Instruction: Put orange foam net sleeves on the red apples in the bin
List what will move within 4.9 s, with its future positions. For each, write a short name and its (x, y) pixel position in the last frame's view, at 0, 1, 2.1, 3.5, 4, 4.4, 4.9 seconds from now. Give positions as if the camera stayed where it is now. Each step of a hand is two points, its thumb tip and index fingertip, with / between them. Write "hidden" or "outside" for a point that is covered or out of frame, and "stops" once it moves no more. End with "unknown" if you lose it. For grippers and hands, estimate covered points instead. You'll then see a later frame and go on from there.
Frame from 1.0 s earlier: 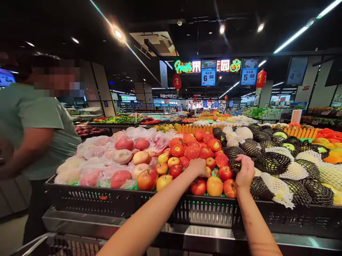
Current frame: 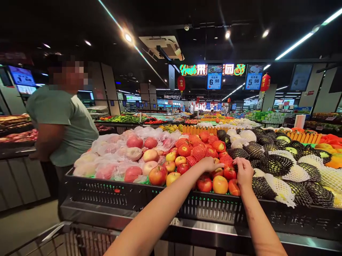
red apple: hidden hidden hidden (220, 155) (222, 156) (218, 153) (192, 156)
right hand: (237, 158)/(233, 164) (224, 164)/(220, 169) (224, 164)/(219, 170) (220, 169)/(226, 155) (224, 165)/(229, 155) (230, 161)/(231, 163) (227, 162)/(230, 165)

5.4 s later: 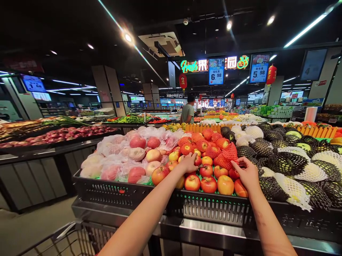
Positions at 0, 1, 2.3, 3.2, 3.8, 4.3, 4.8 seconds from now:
left hand: (198, 167)/(196, 154) (197, 167)/(198, 161) (196, 171)/(189, 167) (197, 158)/(194, 155) (200, 161)/(196, 161) (199, 165)/(195, 161) (179, 163)/(173, 162)

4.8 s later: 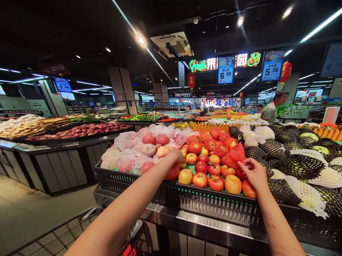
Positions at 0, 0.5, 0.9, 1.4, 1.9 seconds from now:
orange foam net sleeve: (237, 153) (237, 153) (238, 154) (242, 156) (254, 149)
left hand: (187, 160)/(181, 159) (191, 165)/(184, 160) (189, 166)/(187, 155) (196, 154)/(196, 155) (239, 168)/(230, 153)
right hand: (238, 162)/(242, 165) (238, 162)/(243, 166) (238, 162)/(242, 166) (246, 162)/(250, 162) (254, 161)/(255, 160)

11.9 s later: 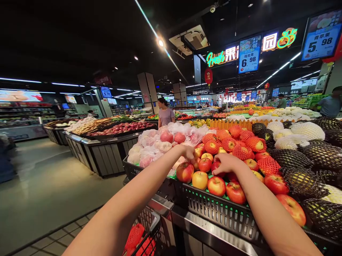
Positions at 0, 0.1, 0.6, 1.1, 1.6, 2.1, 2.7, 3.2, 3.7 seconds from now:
left hand: (192, 164)/(192, 161) (193, 165)/(192, 161) (192, 168)/(193, 158) (196, 161)/(197, 157) (207, 156)/(203, 154) (210, 156)/(204, 152) (211, 158)/(203, 155) (211, 162)/(205, 157) (211, 162)/(206, 157)
right hand: (214, 175)/(217, 165) (212, 175)/(216, 165) (203, 171)/(203, 158) (202, 169)/(203, 157) (201, 165)/(209, 160) (202, 169)/(207, 161) (203, 167)/(209, 165) (228, 151)/(227, 151) (226, 158)/(221, 157)

